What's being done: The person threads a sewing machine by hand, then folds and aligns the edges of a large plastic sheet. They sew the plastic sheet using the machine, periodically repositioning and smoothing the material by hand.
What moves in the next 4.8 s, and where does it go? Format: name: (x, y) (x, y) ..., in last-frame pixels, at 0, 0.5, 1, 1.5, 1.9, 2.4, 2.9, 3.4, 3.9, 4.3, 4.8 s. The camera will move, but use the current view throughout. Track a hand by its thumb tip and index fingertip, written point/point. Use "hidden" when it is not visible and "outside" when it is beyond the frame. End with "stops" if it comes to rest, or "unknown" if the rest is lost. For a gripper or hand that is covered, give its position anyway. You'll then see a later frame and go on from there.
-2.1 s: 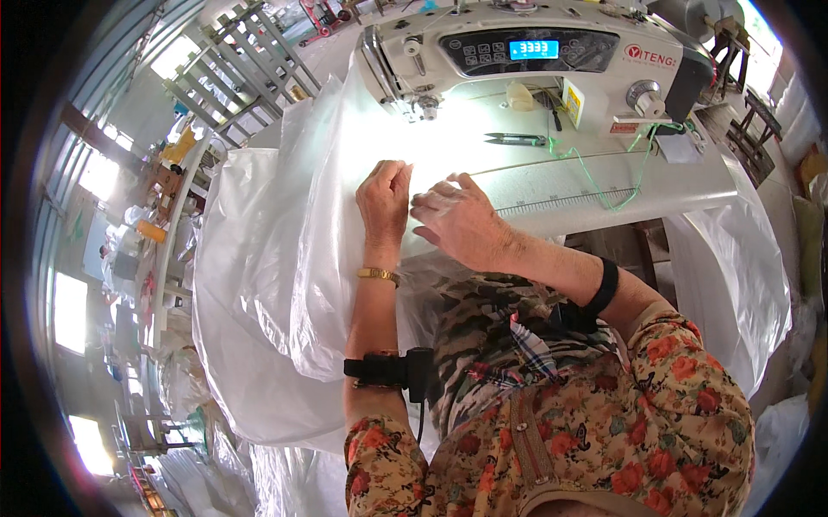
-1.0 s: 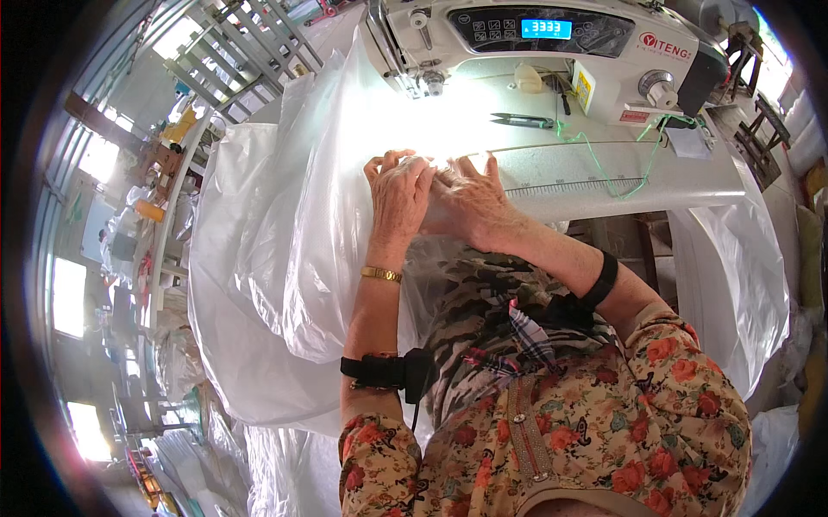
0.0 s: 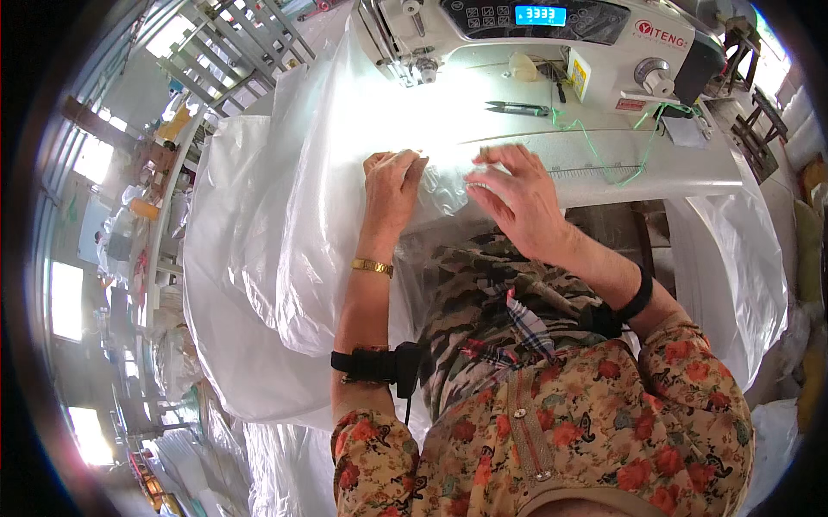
left hand: (429, 159)/(419, 162) (412, 143)/(404, 150) (425, 146)/(416, 151) (426, 162)/(425, 157) (435, 168)/(435, 160) (445, 172)/(444, 163) (450, 170)/(444, 162) (445, 173)/(441, 164) (437, 177)/(443, 164) (448, 186)/(449, 177) (440, 191)/(445, 175)
right hand: (474, 194)/(472, 177) (429, 181)/(427, 154) (411, 189)/(425, 150) (429, 185)/(434, 150) (451, 183)/(450, 149) (484, 228)/(484, 203) (431, 232)/(425, 248) (463, 206)/(484, 185) (462, 195)/(470, 178) (468, 202)/(468, 178) (473, 207)/(469, 194)

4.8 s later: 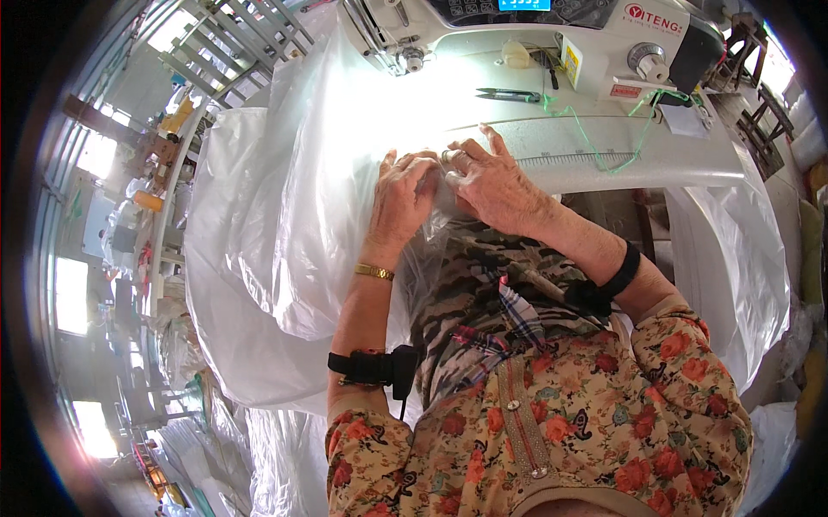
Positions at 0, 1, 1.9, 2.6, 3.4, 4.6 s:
large translucent white plastic sheet: (318, 207) (326, 197) (316, 163) (311, 175) stops
left hand: (431, 177)/(436, 161) (446, 191)/(445, 176) (413, 150)/(410, 157) (419, 138)/(406, 133) (407, 120)/(393, 117) (404, 137)/(397, 132)
right hand: (464, 193)/(460, 180) (434, 152)/(433, 130) (424, 141)/(425, 135) (421, 127)/(424, 122) (420, 123)/(421, 123) (420, 115)/(419, 114)

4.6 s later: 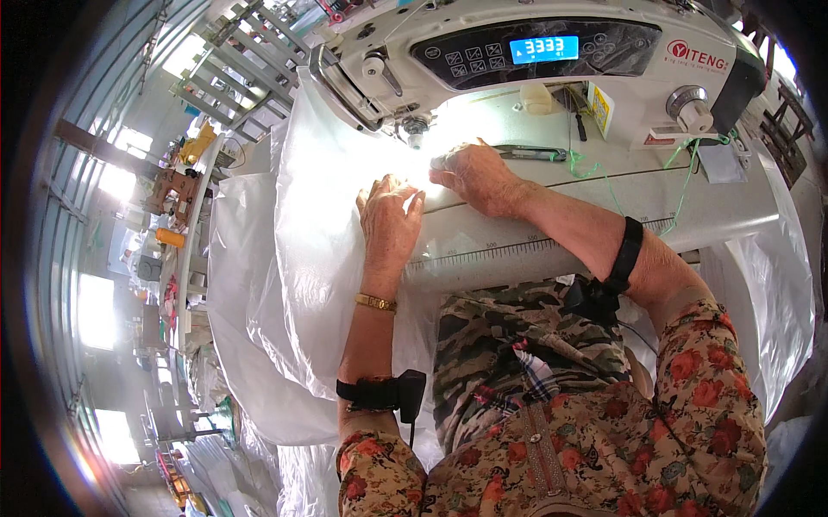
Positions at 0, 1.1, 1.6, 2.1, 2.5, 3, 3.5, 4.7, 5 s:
large translucent white plastic sheet: (323, 246) (335, 256) (329, 249) (325, 239) (324, 238) (323, 239) (321, 244) (332, 303) (330, 301)
left hand: (420, 197)/(412, 190) (429, 181)/(419, 173) (412, 187)/(407, 161) (404, 174)/(405, 157) (403, 172)/(398, 146) (399, 164)/(399, 141) (399, 164)/(399, 139) (253, 336)/(245, 328) (322, 300)/(318, 278)
right hand: (434, 175)/(434, 171) (452, 173)/(444, 157) (456, 179)/(453, 167) (453, 184)/(462, 175) (456, 186)/(465, 175) (454, 184)/(463, 171) (452, 184)/(458, 167) (481, 266)/(470, 245) (456, 306)/(449, 300)

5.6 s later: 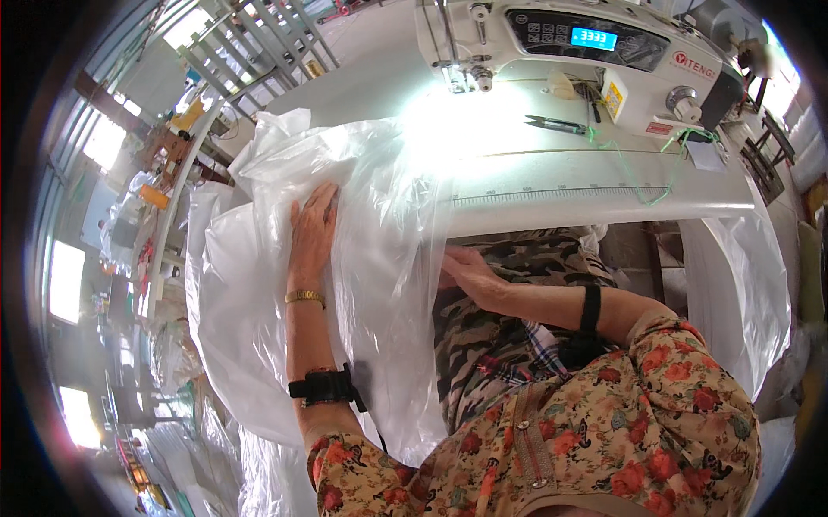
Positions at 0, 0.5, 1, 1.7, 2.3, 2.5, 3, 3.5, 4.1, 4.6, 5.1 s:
large translucent white plastic sheet: (356, 265) (351, 260) (352, 261) (375, 253) (368, 263) (369, 271) (366, 282) (356, 285) (371, 258) (360, 222) (350, 224)
left hand: (333, 206)/(334, 187) (331, 214)/(331, 195) (336, 214)/(330, 196) (316, 224)/(315, 208) (475, 287)/(469, 283) (482, 290)/(474, 293) (492, 301)/(482, 308) (484, 311)/(479, 294) (491, 313)/(491, 293) (464, 243)/(463, 233) (459, 161)/(452, 161)
right hand: (427, 258)/(418, 269) (369, 260)/(366, 259) (409, 285)/(401, 280) (475, 329)/(465, 332) (490, 322)/(486, 313) (491, 324)/(485, 317) (491, 352)/(487, 345) (475, 177)/(476, 159) (455, 163)/(467, 148) (458, 183)/(467, 162) (475, 167)/(468, 158)

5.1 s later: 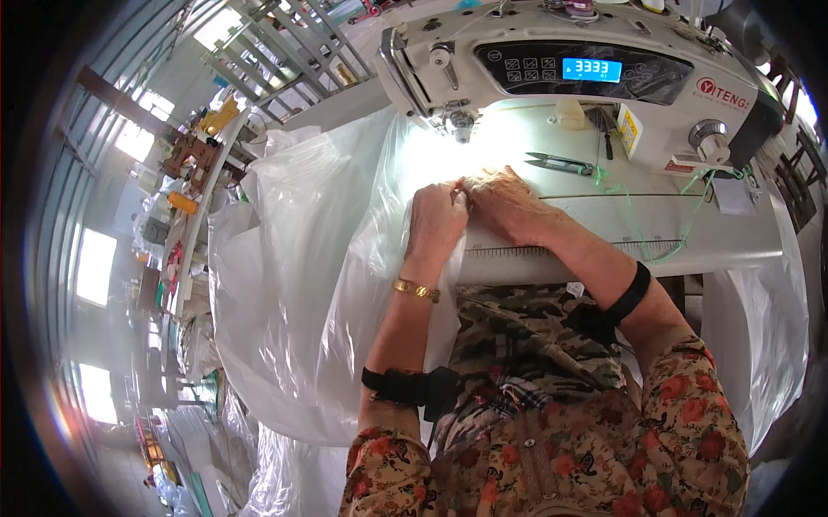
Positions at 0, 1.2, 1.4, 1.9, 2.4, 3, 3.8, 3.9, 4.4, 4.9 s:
large translucent white plastic sheet: (356, 258) (361, 264) (369, 273) (372, 269) (380, 284) (377, 294) (376, 306) (375, 308) (369, 301) (368, 303)
left hand: (461, 199)/(456, 196) (367, 244)/(352, 217) (368, 244)/(353, 217) (370, 244)/(352, 217) (368, 243)/(351, 217) (426, 349)/(412, 337) (479, 364)/(479, 359) (478, 364)/(479, 361) (441, 375)/(440, 378) (459, 394)/(459, 387)
right hand: (478, 205)/(472, 193) (413, 316)/(417, 313) (425, 367)/(440, 373) (435, 324)/(418, 309) (501, 395)/(487, 394) (484, 402)/(479, 400) (487, 407)/(481, 397) (487, 410)/(485, 399) (477, 352)/(475, 343) (431, 390)/(421, 382)

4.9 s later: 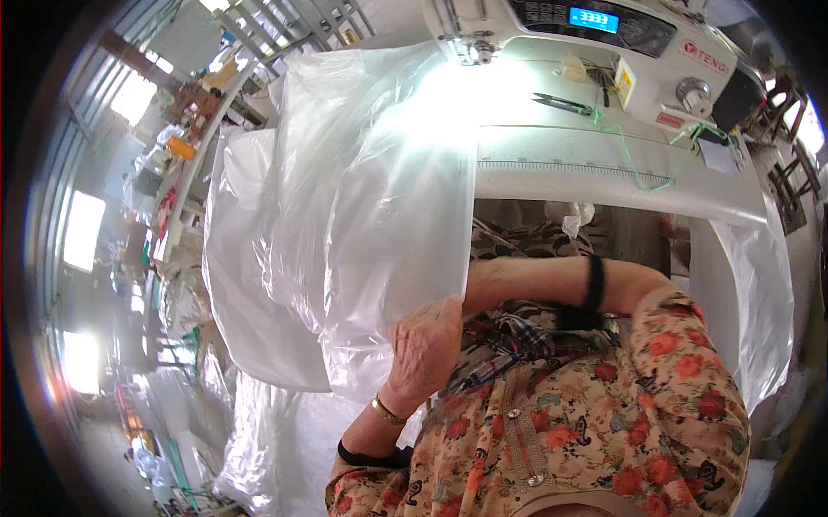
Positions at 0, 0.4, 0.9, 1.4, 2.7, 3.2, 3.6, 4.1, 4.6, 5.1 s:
large translucent white plastic sheet: (369, 213) (368, 229) (370, 231) (373, 203) (362, 190) (367, 188) (385, 204) (388, 210) (386, 212) (375, 215)
left hand: (455, 313)/(456, 306) (468, 319)/(468, 299) (465, 328)/(469, 292) (462, 277)/(469, 262) (363, 164)/(350, 147) (364, 159)/(352, 141) (361, 158)/(350, 142) (424, 276)/(418, 271) (482, 329)/(481, 325) (480, 313)/(473, 316)
right hand: (424, 315)/(413, 308) (484, 140)/(474, 137) (473, 128)/(468, 121) (467, 134)/(489, 119) (486, 124)/(485, 113) (419, 276)/(429, 280) (494, 321)/(491, 324) (489, 317)/(482, 322) (487, 326)/(487, 323) (481, 338)/(477, 324)

